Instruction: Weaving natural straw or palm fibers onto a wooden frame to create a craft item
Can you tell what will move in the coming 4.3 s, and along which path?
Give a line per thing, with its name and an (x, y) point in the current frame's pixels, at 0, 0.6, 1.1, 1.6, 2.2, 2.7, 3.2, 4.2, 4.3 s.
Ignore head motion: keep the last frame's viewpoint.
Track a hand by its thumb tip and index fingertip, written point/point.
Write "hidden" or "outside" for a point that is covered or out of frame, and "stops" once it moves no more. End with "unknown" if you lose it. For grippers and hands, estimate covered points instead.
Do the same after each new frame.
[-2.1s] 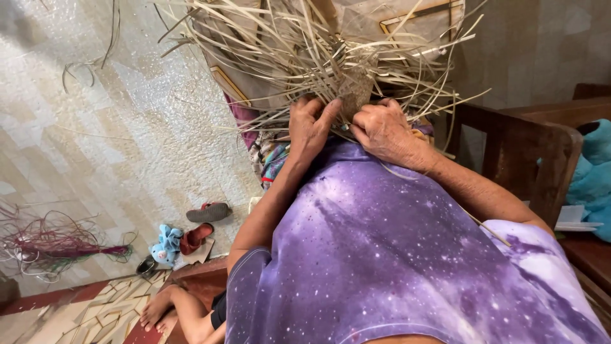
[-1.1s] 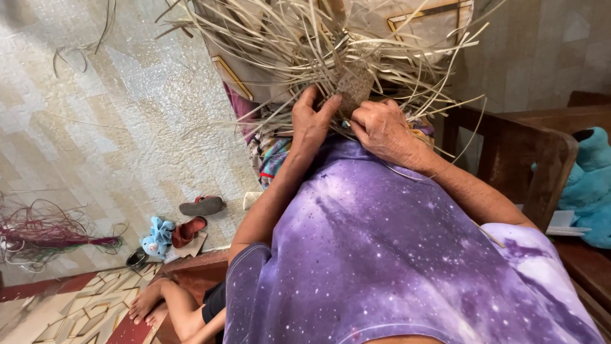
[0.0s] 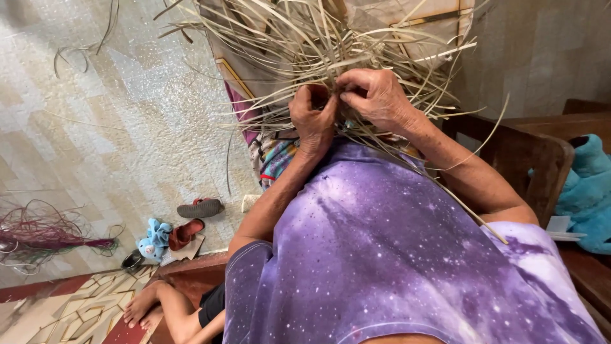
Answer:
woven straw piece with loose strands: (346, 84) (344, 82) (346, 83) (349, 79) (348, 76) (355, 76) (349, 79) (338, 85) (342, 81)
left hand: (336, 92)/(324, 94) (339, 87)/(330, 87) (340, 86)/(321, 102) (346, 99)/(346, 88) (231, 68)/(147, 91) (333, 93)/(319, 96) (325, 97)/(322, 101) (329, 102)/(331, 98) (333, 104)/(332, 100)
right hand: (341, 95)/(334, 84) (350, 87)/(351, 87) (349, 92)/(352, 88) (355, 92)/(351, 92) (356, 93)/(357, 64) (351, 106)/(352, 109) (349, 110)/(350, 116) (332, 96)/(336, 102) (340, 120)/(342, 119)

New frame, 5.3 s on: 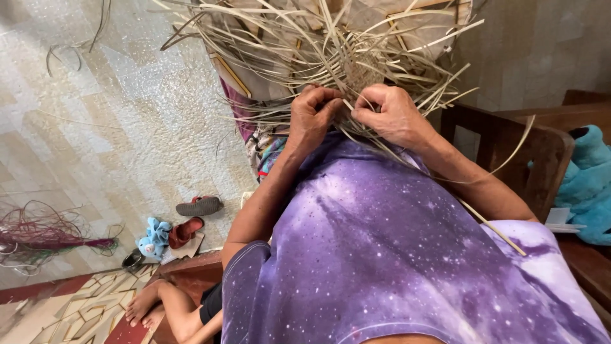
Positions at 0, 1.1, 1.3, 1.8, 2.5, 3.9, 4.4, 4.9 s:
woven straw piece with loose strands: (355, 80) (355, 77) (352, 78) (355, 79) (357, 95) (359, 88) stops
left hand: (341, 100)/(339, 97) (339, 90)/(339, 92) (343, 90)/(339, 95) (344, 90)/(339, 96) (347, 97)/(341, 105) (350, 92)/(343, 96) (349, 94)/(336, 103) (353, 91)/(357, 81)
right hand: (353, 112)/(353, 110) (350, 103)/(352, 102) (348, 111)/(357, 109) (355, 108)/(359, 106) (346, 81)/(337, 81) (367, 107)/(360, 100) (370, 81)/(361, 73) (354, 80)/(369, 89)

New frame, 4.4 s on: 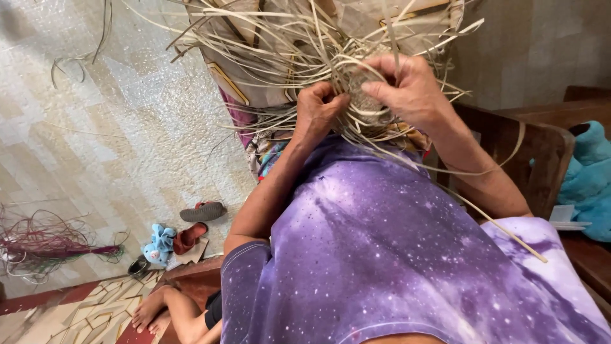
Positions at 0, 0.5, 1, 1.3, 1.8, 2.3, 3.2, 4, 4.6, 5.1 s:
woven straw piece with loose strands: (357, 91) (355, 94) (352, 88) (360, 84) (361, 73) (360, 85) (353, 83) (339, 76) (337, 77) (339, 84)
left hand: (345, 98)/(332, 106) (348, 95)/(352, 85) (345, 94)/(344, 101) (348, 85)/(342, 90) (347, 79)/(342, 83) (289, 25)/(291, 45) (337, 95)/(313, 81) (335, 88)/(328, 87) (330, 80)/(327, 91) (297, 88)/(296, 104)
right hand: (363, 85)/(354, 78) (349, 84)/(364, 93) (358, 100)/(363, 101) (387, 80)/(395, 69) (344, 134)/(366, 81) (379, 119)/(375, 126) (352, 125)/(361, 126) (337, 93)/(329, 77) (333, 87)/(336, 87) (352, 95)/(348, 74)

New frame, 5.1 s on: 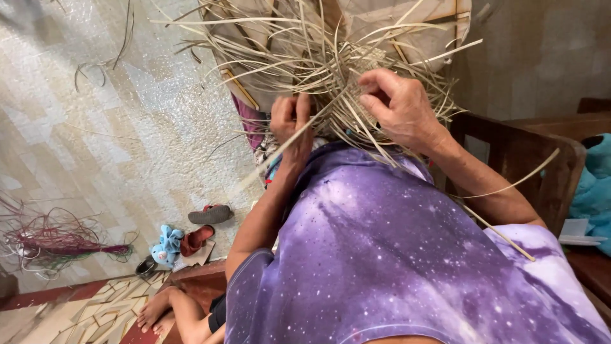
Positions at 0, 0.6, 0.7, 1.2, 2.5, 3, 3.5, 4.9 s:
woven straw piece with loose strands: (346, 91) (344, 94) (342, 94) (341, 93) (356, 92) (354, 86) (350, 100) (357, 103)
left hand: (305, 94)/(304, 109) (334, 110)/(323, 111) (330, 111)/(323, 111) (329, 115)/(331, 114) (337, 114)/(340, 115) (338, 103)/(338, 100) (344, 107)/(343, 109) (353, 108)/(350, 109)
right hand: (359, 101)/(355, 81) (350, 121)/(354, 102) (349, 122)/(353, 102) (346, 110)/(336, 107) (353, 131)/(346, 126) (351, 117)/(350, 113) (344, 96)/(334, 90) (364, 108)/(353, 100)

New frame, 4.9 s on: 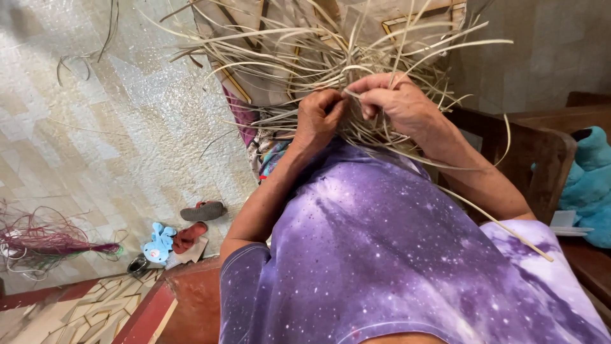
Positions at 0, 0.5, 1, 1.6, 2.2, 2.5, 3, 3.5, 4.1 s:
woven straw piece with loose strands: (353, 96) (352, 90) (357, 79) (357, 86) (356, 96) (356, 93) (356, 98) (358, 87) (359, 73)
left hand: (348, 101)/(345, 102) (343, 98)/(340, 107) (336, 93)/(337, 101) (349, 99)/(345, 109) (347, 99)/(345, 102) (347, 96)/(346, 104) (347, 96)/(350, 86) (349, 91)/(344, 106) (347, 78)/(339, 86)
right hand: (360, 100)/(349, 93) (358, 95)/(352, 94) (355, 110)/(358, 107) (363, 108)/(375, 103) (363, 93)/(342, 89) (358, 95)/(357, 83) (352, 86)/(347, 82) (362, 114)/(369, 112) (338, 144)/(357, 85)

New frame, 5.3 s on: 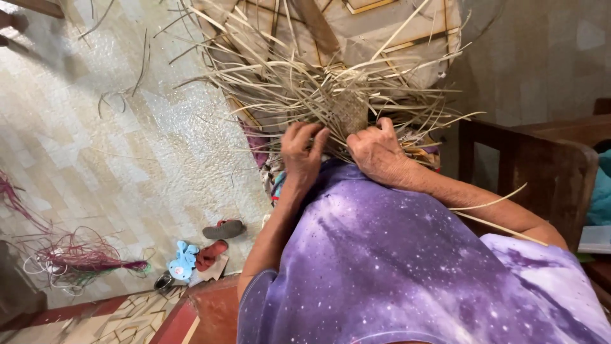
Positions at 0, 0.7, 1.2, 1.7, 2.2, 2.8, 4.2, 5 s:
woven straw piece with loose strands: (346, 109) (346, 116) (349, 115) (344, 133) (339, 156) (359, 176) (328, 158) (341, 139)
left hand: (327, 129)/(321, 128) (316, 122)/(314, 116) (335, 134)/(329, 137) (337, 155)/(331, 148) (342, 166)/(337, 162) (343, 185)/(341, 178) (300, 161)/(299, 150) (332, 153)/(330, 151)
right hand: (350, 146)/(357, 148) (345, 148)/(354, 150) (337, 161)/(350, 159) (349, 157)/(353, 130) (293, 158)/(277, 97) (307, 172)/(331, 145) (341, 202)/(331, 198) (361, 124)/(365, 107)

